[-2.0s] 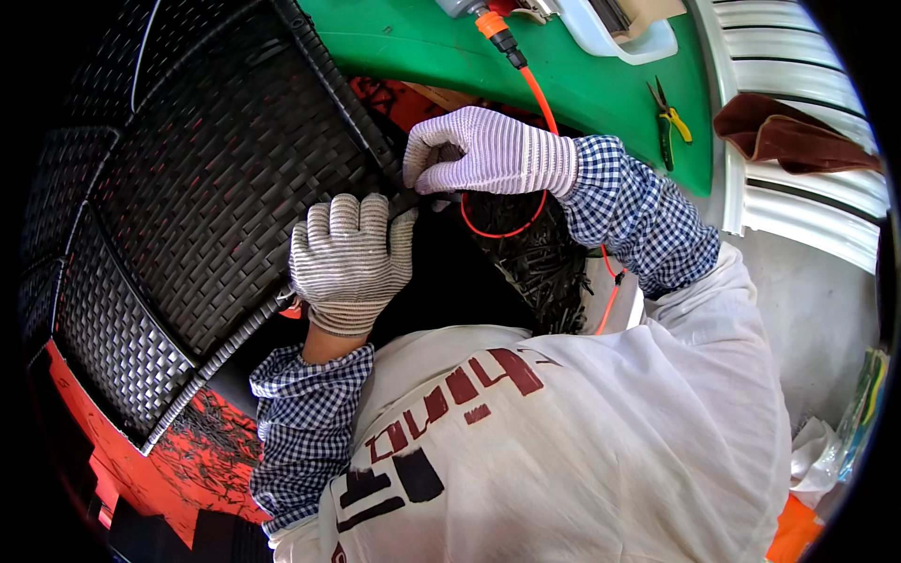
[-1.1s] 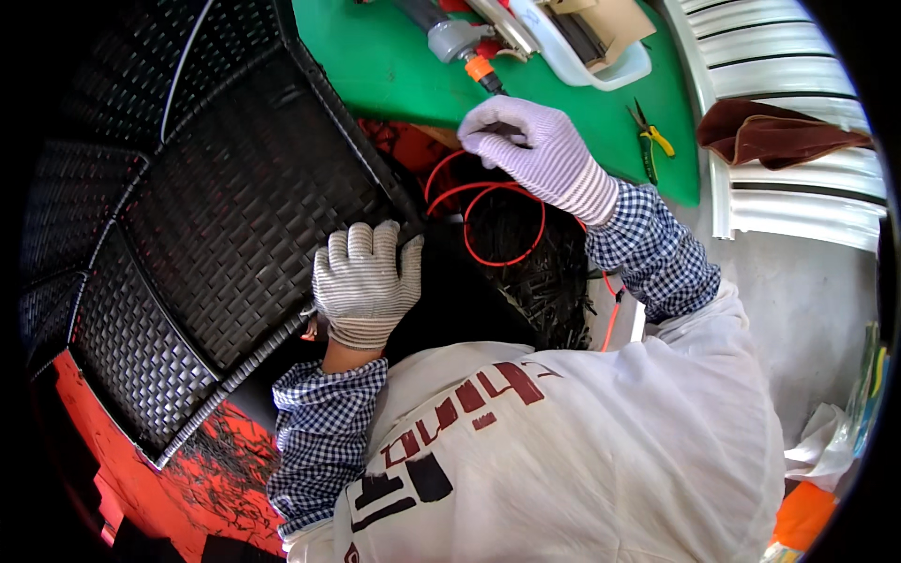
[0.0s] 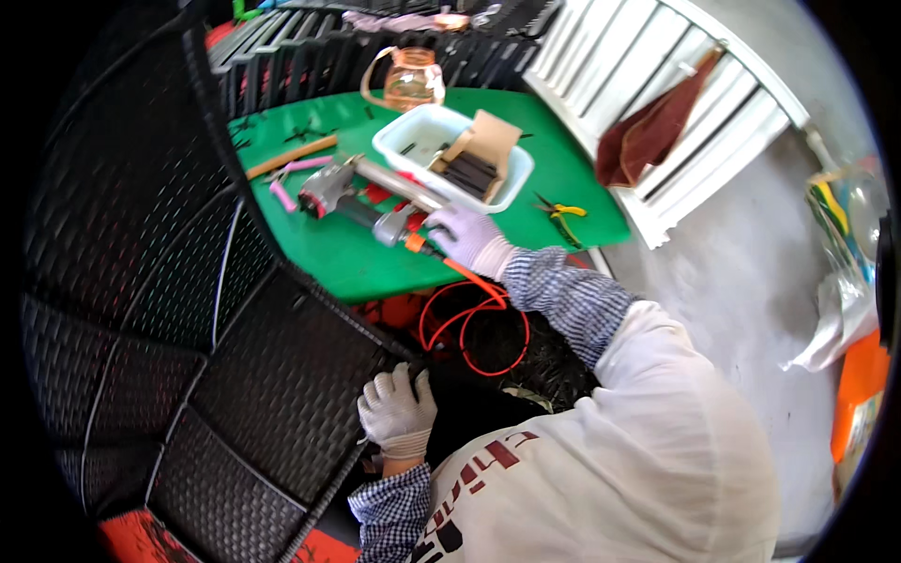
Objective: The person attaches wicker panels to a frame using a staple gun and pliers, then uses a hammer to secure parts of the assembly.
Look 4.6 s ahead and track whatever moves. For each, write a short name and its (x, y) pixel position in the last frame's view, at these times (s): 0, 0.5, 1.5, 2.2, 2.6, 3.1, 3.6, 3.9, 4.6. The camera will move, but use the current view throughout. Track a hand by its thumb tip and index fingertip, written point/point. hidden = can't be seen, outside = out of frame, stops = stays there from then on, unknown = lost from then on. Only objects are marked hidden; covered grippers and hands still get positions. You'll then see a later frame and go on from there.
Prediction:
metal weaving tool with red ribbon: (411, 214) (411, 214) (411, 214) (411, 214) (411, 214) (411, 214) (445, 165) (505, 191) (462, 329)
black wicker chair: (197, 359) (176, 353) (175, 346) (179, 358) (177, 353) (148, 341) (176, 363) (216, 371) (243, 392)
left hand: (419, 370)/(402, 364) (413, 371)/(399, 368) (412, 378)/(396, 376) (410, 387)/(391, 385) (412, 383)/(393, 380) (409, 379)/(393, 375) (412, 371)/(397, 365) (412, 367)/(394, 362) (411, 365)/(393, 357)
right hand: (433, 230)/(433, 221) (466, 191)/(467, 184) (335, 134)/(343, 131) (372, 197)/(368, 186) (460, 196)/(430, 171) (387, 173)/(382, 164) (456, 162)/(459, 158) (492, 205)/(482, 194) (477, 325)/(465, 317)

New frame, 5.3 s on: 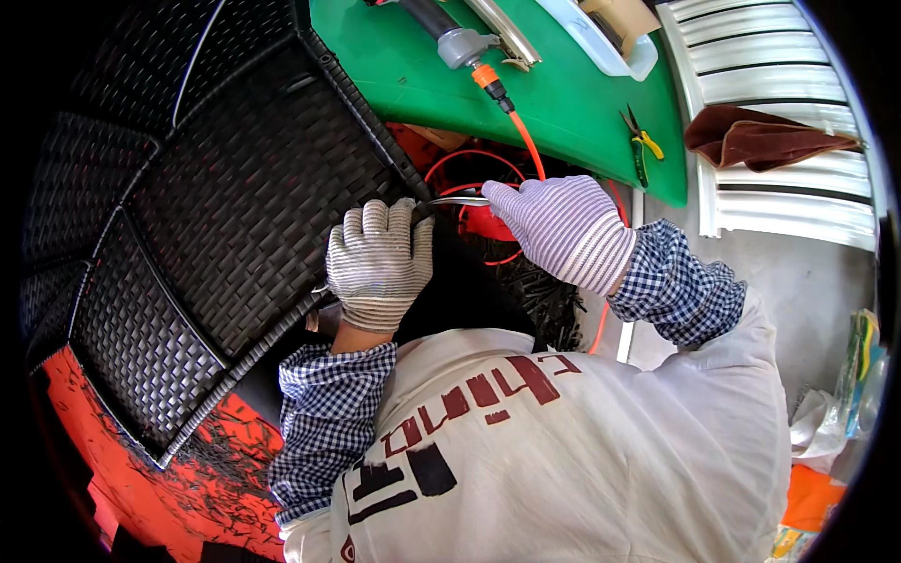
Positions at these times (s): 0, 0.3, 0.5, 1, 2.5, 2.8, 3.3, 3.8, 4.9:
metal weaving tool with red ribbon: (479, 203) (470, 204) (465, 203) (468, 206) (424, 166) (421, 167) (430, 159) (421, 161) (473, 138)
black wicker chair: (197, 225) (201, 230) (204, 232) (213, 219) (222, 220) (222, 219) (224, 220) (230, 220) (219, 211)
right hand: (513, 210)/(501, 191) (505, 205)/(494, 184) (491, 205)/(495, 193) (483, 215)/(487, 201) (431, 204)/(436, 191) (426, 203)/(426, 189) (435, 198)/(431, 192) (428, 207)/(425, 195) (445, 165)/(435, 159)

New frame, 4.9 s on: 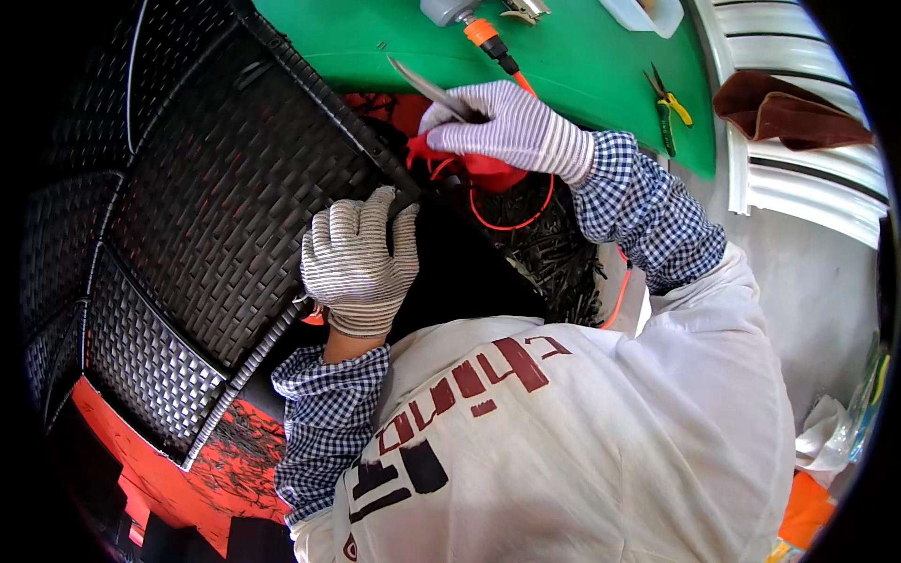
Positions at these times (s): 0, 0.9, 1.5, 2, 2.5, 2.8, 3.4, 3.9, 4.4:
metal weaving tool with red ribbon: (458, 113) (614, 57) (668, 62) stops
yellow and green pliers: (667, 106) (667, 106) (667, 106) (683, 99) (702, 92) (522, 228) (493, 237) (500, 233) (672, 86)
black wicker chair: (190, 232) (178, 210) (129, 155) (136, 150) (133, 186) (138, 177) (143, 180) (136, 186) (147, 174)
right hand: (431, 144)/(422, 135) (607, 36)/(616, 32) (538, 18)/(547, 7) (647, 93)/(661, 71) (701, 91)/(688, 74) (528, 233)/(488, 234) (491, 228)/(454, 244) (492, 246)/(465, 241) (644, 91)/(658, 73)

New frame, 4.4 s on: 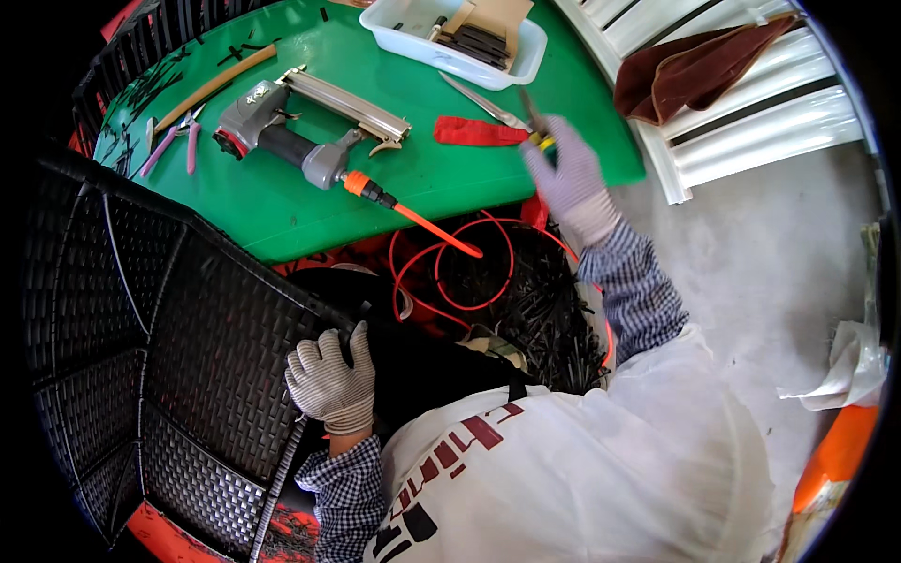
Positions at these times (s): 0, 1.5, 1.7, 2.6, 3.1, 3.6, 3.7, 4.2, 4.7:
yellow and green pliers: (541, 135) (572, 140) stops
black wicker chair: (169, 352) (183, 350) (185, 344) (186, 338) (181, 351) (176, 364) (177, 368) (190, 382) (197, 379)
right hand: (519, 153)/(528, 127) (353, 302)/(361, 315) (352, 303)/(360, 315) (340, 307)/(343, 317) (351, 327)/(356, 316) (355, 320)/(363, 308) (358, 319)/(365, 307) (365, 313)/(356, 301) (363, 314)/(354, 308)

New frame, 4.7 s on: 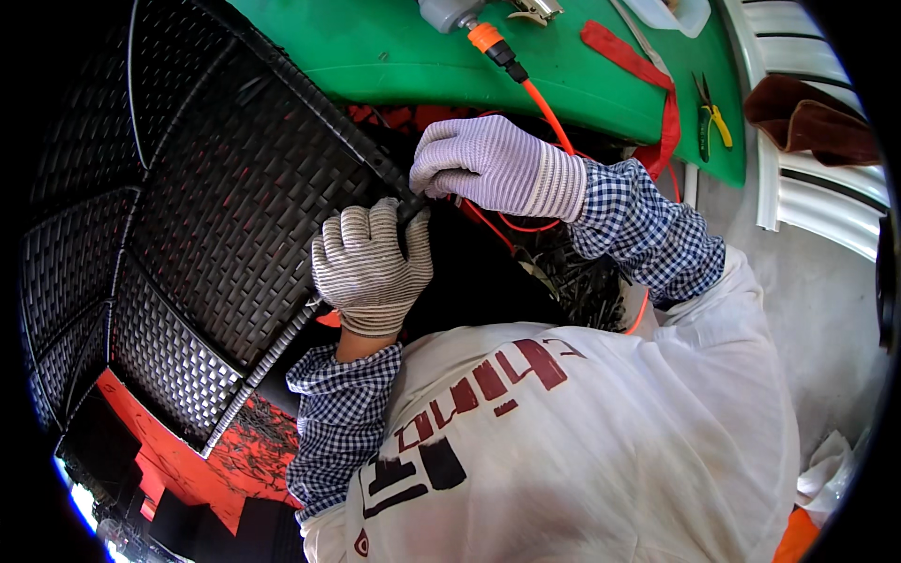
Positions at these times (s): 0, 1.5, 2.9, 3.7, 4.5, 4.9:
black wicker chair: (190, 232) (193, 227) (186, 226) (186, 203) (177, 204) (179, 201)
left hand: (414, 208)/(386, 196) (410, 211)/(389, 197) (410, 207)/(391, 193) (392, 197)/(378, 184) (385, 187)/(370, 175) (390, 200)/(378, 172)
right hand: (432, 193)/(423, 182) (431, 191)/(424, 184) (416, 185)/(419, 194) (399, 204)/(390, 202) (412, 190)/(389, 182) (421, 188)/(395, 181)

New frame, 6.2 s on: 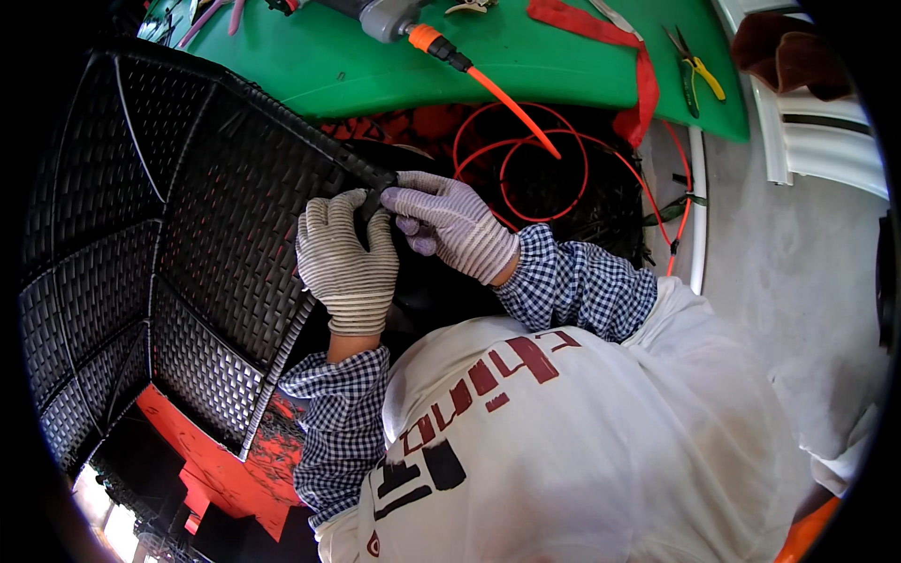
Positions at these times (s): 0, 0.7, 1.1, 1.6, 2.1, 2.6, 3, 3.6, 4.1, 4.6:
metal weaving tool with red ribbon: (626, 32) (626, 32) (626, 32) (626, 32) (626, 32) (626, 32) (626, 32) (571, 19) (380, 218) (379, 232)
black wicker chair: (190, 246) (199, 255) (199, 260) (202, 266) (203, 267) (208, 233) (200, 246) (207, 281) (212, 290) (218, 288)
left hand: (374, 209)/(357, 195) (383, 202)/(359, 187) (386, 198)/(362, 185) (385, 201)/(365, 184) (380, 203)/(361, 191) (366, 223)/(345, 220) (361, 225)/(341, 221) (365, 230)/(344, 225) stops
right hand: (389, 190)/(383, 189) (390, 182)/(387, 174) (392, 186)/(396, 173) (397, 191)/(399, 156) (401, 186)/(393, 149) (627, 53)/(637, 42) (591, 52)/(600, 44) (571, 24)/(579, 11) (427, 219)/(383, 198) (423, 226)/(379, 213)

